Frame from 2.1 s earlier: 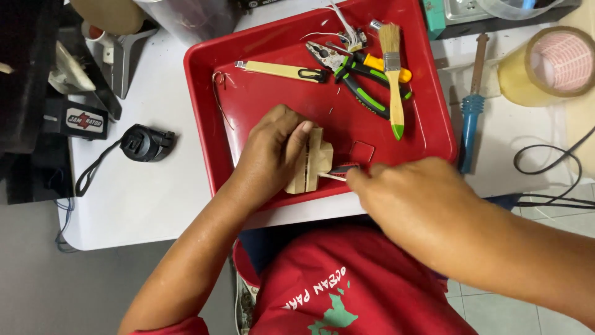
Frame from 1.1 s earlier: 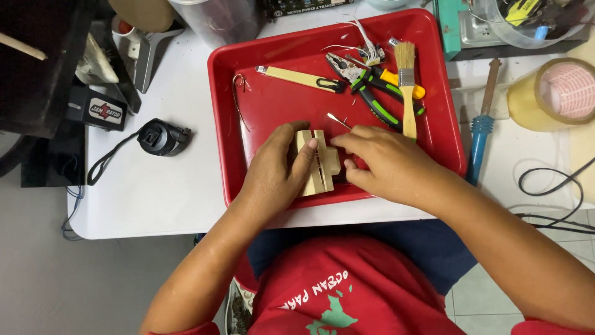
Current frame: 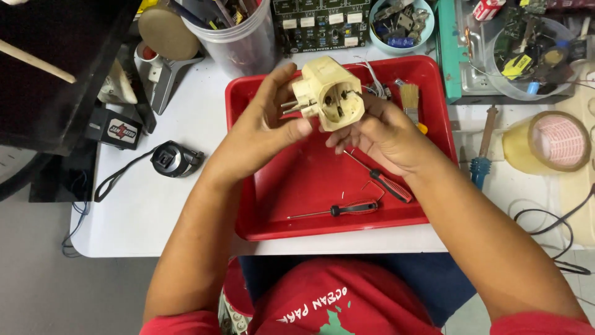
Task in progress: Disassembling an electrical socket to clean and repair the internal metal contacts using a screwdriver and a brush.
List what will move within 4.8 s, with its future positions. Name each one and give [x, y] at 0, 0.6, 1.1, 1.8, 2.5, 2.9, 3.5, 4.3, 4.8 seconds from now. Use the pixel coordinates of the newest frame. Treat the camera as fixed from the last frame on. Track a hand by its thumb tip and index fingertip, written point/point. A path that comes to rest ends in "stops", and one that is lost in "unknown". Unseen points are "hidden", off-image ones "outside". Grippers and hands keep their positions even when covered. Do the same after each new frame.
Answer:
cream socket half with metal pins and contacts: [321, 98] [312, 106] [311, 139] [312, 149] [317, 151] [319, 153] [328, 157] [325, 172] [321, 167]
cream plastic socket cover half: [341, 87] [331, 94] [328, 130] [332, 141] [340, 136] [342, 137] [326, 136] [331, 146] [325, 128]
left hand: [308, 124]/[295, 66] [324, 137]/[304, 78] [314, 176]/[305, 84] [323, 182]/[322, 112] [325, 184]/[320, 114] [327, 184]/[320, 115] [342, 175]/[308, 123] [332, 174]/[320, 123] [327, 153]/[325, 77]
right hand: [356, 123]/[333, 110] [329, 134]/[320, 121] [339, 165]/[335, 93] [337, 179]/[325, 112] [348, 172]/[334, 105] [353, 173]/[337, 106] [339, 160]/[315, 124] [335, 145]/[322, 149] [335, 145]/[303, 137]

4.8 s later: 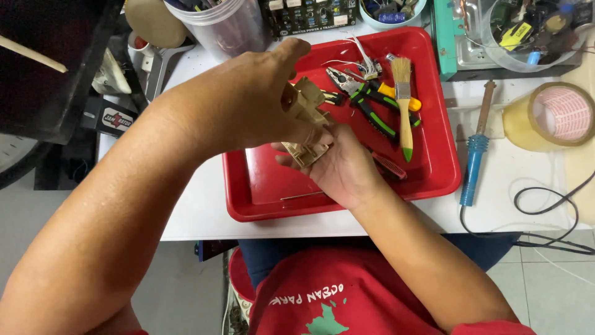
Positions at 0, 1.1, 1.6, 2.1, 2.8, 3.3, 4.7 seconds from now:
cream socket half with metal pins and contacts: [308, 149] [332, 137] [355, 137] [358, 139] [351, 140] [351, 140] [335, 149]
cream plastic socket cover half: [306, 107] [259, 108] [286, 103] [296, 120] [278, 135] [305, 170] [314, 180]
left hand: [306, 131]/[305, 55] [227, 80]/[291, 79] [239, 73]/[305, 80] [249, 94]/[285, 95] [252, 117]/[273, 115] [289, 152]/[294, 155] [289, 182]/[283, 127]
right hand: [321, 126]/[289, 119] [356, 131]/[325, 118] [380, 131]/[347, 116] [382, 134]/[357, 112] [379, 131]/[351, 110] [380, 128]/[351, 117] [362, 129]/[341, 117]

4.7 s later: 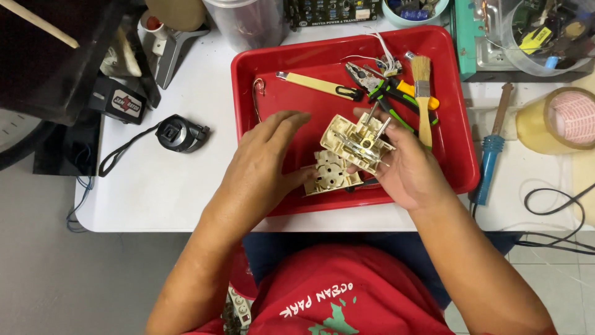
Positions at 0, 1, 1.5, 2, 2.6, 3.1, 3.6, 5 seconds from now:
cream socket half with metal pins and contacts: [356, 143] [320, 122] [301, 132] [301, 130] [300, 126] stops
left hand: [309, 175]/[309, 118] [313, 149]/[297, 114] [298, 156]/[277, 128] [297, 156]/[278, 121] [296, 145]/[282, 119] [290, 131]/[286, 118] [296, 135]/[286, 119] [302, 137]/[284, 117]
right hand: [386, 124]/[363, 111] [353, 92]/[330, 91] [366, 88]/[347, 82] [345, 104]/[331, 96] [319, 111]/[301, 109] [316, 113]/[303, 107] [314, 113]/[299, 103] [315, 132]/[311, 115]

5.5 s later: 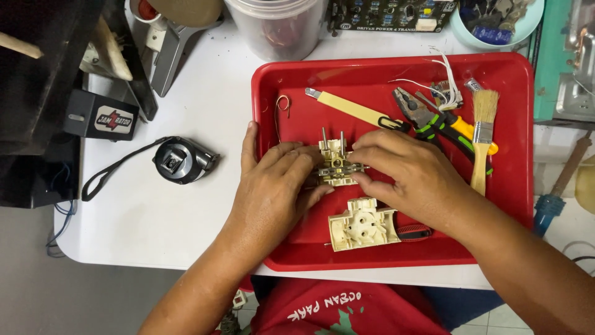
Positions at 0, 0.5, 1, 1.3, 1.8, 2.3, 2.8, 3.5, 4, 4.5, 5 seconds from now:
cream socket half with metal pins and contacts: [335, 167] [334, 167] [334, 166] [334, 166] [334, 166] [339, 168] [343, 166] [345, 162] stops
cream plastic socket cover half: [363, 226] [363, 226] [363, 226] [363, 226] [363, 226] [363, 226] [363, 226] [368, 222] [373, 220] [374, 201] [398, 218]
wooden paintbrush with green tip: [482, 147] [482, 147] [482, 147] [482, 147] [482, 147] [482, 147] [482, 147] [482, 147] [480, 143] [527, 148] outside
left hand: [334, 186]/[317, 161] [333, 183]/[316, 165] [331, 183]/[317, 166] [332, 182]/[319, 168] [332, 183]/[320, 166] [331, 188]/[319, 164] [329, 190]/[320, 153] [361, 248]/[344, 206] [359, 248]/[355, 196] [363, 226]/[367, 182] [383, 242]/[372, 208]
right hand: [353, 174]/[348, 158] [355, 173]/[351, 160] [357, 175]/[351, 162] [356, 174]/[348, 162] [356, 173]/[350, 164] [409, 174]/[412, 148] [536, 218]/[539, 211] [505, 218]/[509, 198] [467, 163]/[491, 146] [510, 166]/[525, 149] [507, 183]/[568, 172]

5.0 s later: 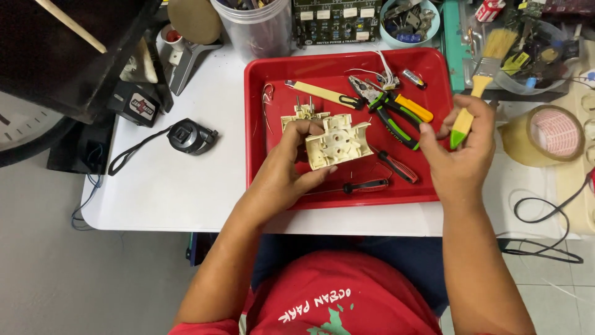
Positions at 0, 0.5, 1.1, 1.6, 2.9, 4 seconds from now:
cream plastic socket cover half: [338, 143] [340, 151] [336, 155] stops
wooden paintbrush with green tip: [478, 88] [464, 143] [387, 151] [411, 139] [407, 151] [390, 162]
left hand: [332, 168]/[318, 138] [336, 176]/[327, 139] [341, 175]/[337, 130] [340, 175]/[328, 140] [338, 169]/[329, 132] [334, 174]/[338, 140]
right hand: [425, 126]/[454, 103] [478, 150]/[478, 139] [384, 149]/[386, 143] [417, 145]/[408, 134] [421, 146]/[409, 144] [384, 163]/[382, 155]

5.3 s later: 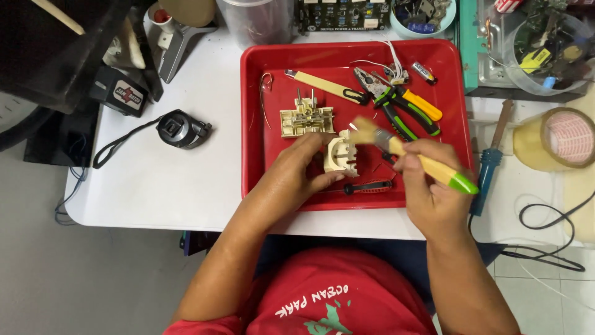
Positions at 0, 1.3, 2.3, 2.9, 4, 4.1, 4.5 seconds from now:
wooden paintbrush with green tip: [413, 155] [396, 185] [391, 189] [454, 177] [392, 187] [396, 181] [420, 181]
left hand: [342, 177]/[339, 142] [338, 183]/[343, 145] [333, 184]/[344, 146] [332, 172]/[345, 146] [330, 181]/[346, 143] [332, 180]/[346, 143] [339, 180]/[343, 142]
right hand: [410, 158]/[409, 146] [388, 184]/[388, 169] [382, 185]/[374, 176] [439, 172]/[435, 163] [375, 187]/[370, 178] [388, 176]/[384, 168] [411, 178]/[407, 169]

